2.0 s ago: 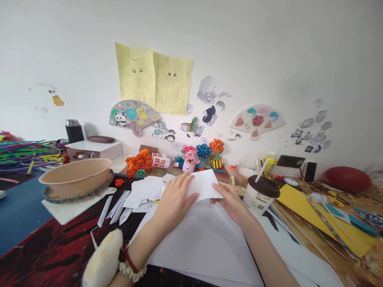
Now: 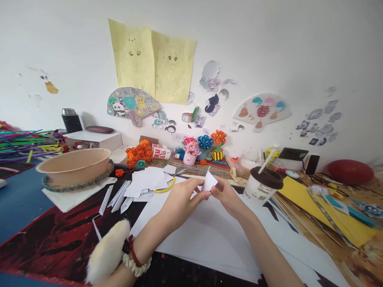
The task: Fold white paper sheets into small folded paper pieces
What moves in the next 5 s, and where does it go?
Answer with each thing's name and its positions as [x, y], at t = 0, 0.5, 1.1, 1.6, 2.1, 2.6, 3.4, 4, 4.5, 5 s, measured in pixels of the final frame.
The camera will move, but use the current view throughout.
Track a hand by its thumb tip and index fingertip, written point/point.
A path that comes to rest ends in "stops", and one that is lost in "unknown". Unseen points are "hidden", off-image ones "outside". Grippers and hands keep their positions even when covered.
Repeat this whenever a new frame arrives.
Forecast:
white paper sheet: [209, 182] [210, 181] [211, 181] [210, 178] [210, 178] [208, 178] [202, 185] [198, 182] [196, 194] [200, 221]
left hand: [210, 193]/[211, 188] [208, 191]/[208, 198] [208, 193]/[208, 198] [212, 197]/[211, 186] [210, 194]/[210, 182] [202, 183]/[207, 184] [186, 176]/[179, 187] [183, 171]/[183, 177] [169, 168]/[165, 158] [183, 176]/[183, 170]
right hand: [212, 188]/[204, 190] [212, 188]/[204, 189] [213, 190]/[205, 190] [225, 179]/[202, 181] [215, 177]/[205, 181] [209, 183]/[202, 183] unknown

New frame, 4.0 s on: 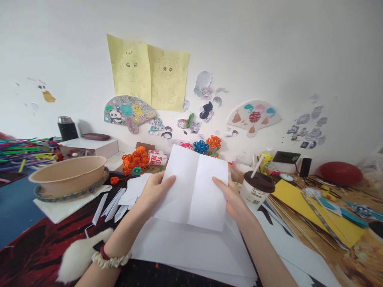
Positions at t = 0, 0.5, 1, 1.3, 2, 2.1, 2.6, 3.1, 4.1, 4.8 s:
white paper sheet: [193, 188] [191, 201] [195, 228] [192, 235] [197, 257] stops
left hand: [178, 178]/[178, 183] [164, 175]/[161, 165] [178, 183]/[179, 177] [177, 188]/[178, 193] [191, 196]/[190, 201] [190, 196]/[190, 201] [194, 196]/[194, 201] [195, 197]/[196, 202] stops
right hand: [213, 178]/[212, 174] [210, 183]/[207, 180] [207, 192]/[202, 179] [206, 189]/[204, 174] [195, 197]/[192, 201] [195, 197]/[193, 200] [198, 196]/[197, 202] [199, 199]/[199, 203] [199, 199]/[201, 203] [200, 196]/[201, 199]

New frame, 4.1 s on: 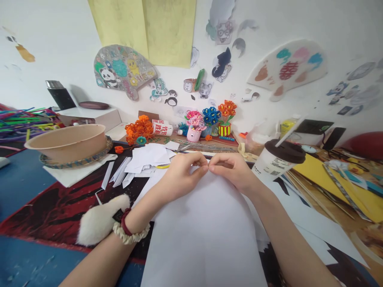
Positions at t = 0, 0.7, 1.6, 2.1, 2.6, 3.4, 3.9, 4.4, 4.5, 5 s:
white paper sheet: [205, 228] [206, 227] [200, 216] [206, 203] [205, 201] [209, 202] [206, 200] [204, 196] stops
left hand: [206, 168]/[206, 173] [207, 165]/[207, 170] [196, 160]/[198, 162] [180, 162]/[181, 161] [177, 164]/[180, 161] [177, 169]/[180, 166] [179, 167]/[178, 154] [178, 161]/[177, 162] [178, 159]/[177, 162] [176, 164]/[174, 170]
right hand: [209, 168]/[210, 172] [210, 166]/[210, 169] [211, 164]/[208, 167] [210, 165]/[209, 169] [208, 165]/[206, 157] stops

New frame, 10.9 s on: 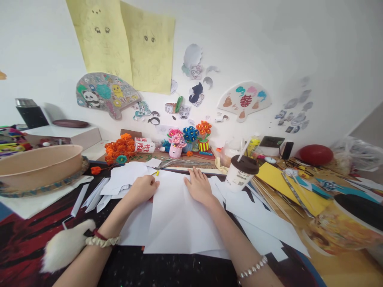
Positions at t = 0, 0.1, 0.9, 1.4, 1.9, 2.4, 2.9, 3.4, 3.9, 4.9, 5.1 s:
white paper sheet: [186, 211] [186, 211] [184, 211] [185, 209] [184, 210] [185, 210] [184, 209] [184, 210] [176, 196] [171, 194] [170, 190]
left hand: [158, 183]/[155, 192] [158, 183]/[155, 192] [157, 178]/[156, 186] [161, 176]/[154, 190] [157, 183]/[153, 194] [156, 185]/[152, 196] [158, 187]/[151, 199] [156, 192]/[149, 202] [155, 178]/[153, 187] [159, 189]/[150, 200] [158, 184]/[152, 194]

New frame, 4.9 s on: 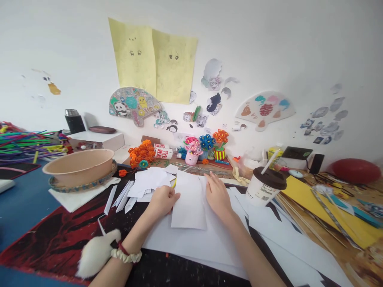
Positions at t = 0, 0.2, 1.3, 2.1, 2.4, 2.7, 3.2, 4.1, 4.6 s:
white paper sheet: [190, 200] [189, 196] [193, 195] [192, 195] [192, 194] [185, 192] [196, 193] [195, 180] [199, 184]
left hand: [180, 193]/[173, 203] [179, 189]/[174, 198] [186, 197]/[176, 206] [184, 201]/[175, 210] [182, 202]/[174, 209] [178, 195]/[166, 201] [189, 189]/[182, 197] [173, 187]/[183, 171] [178, 189]/[190, 176]

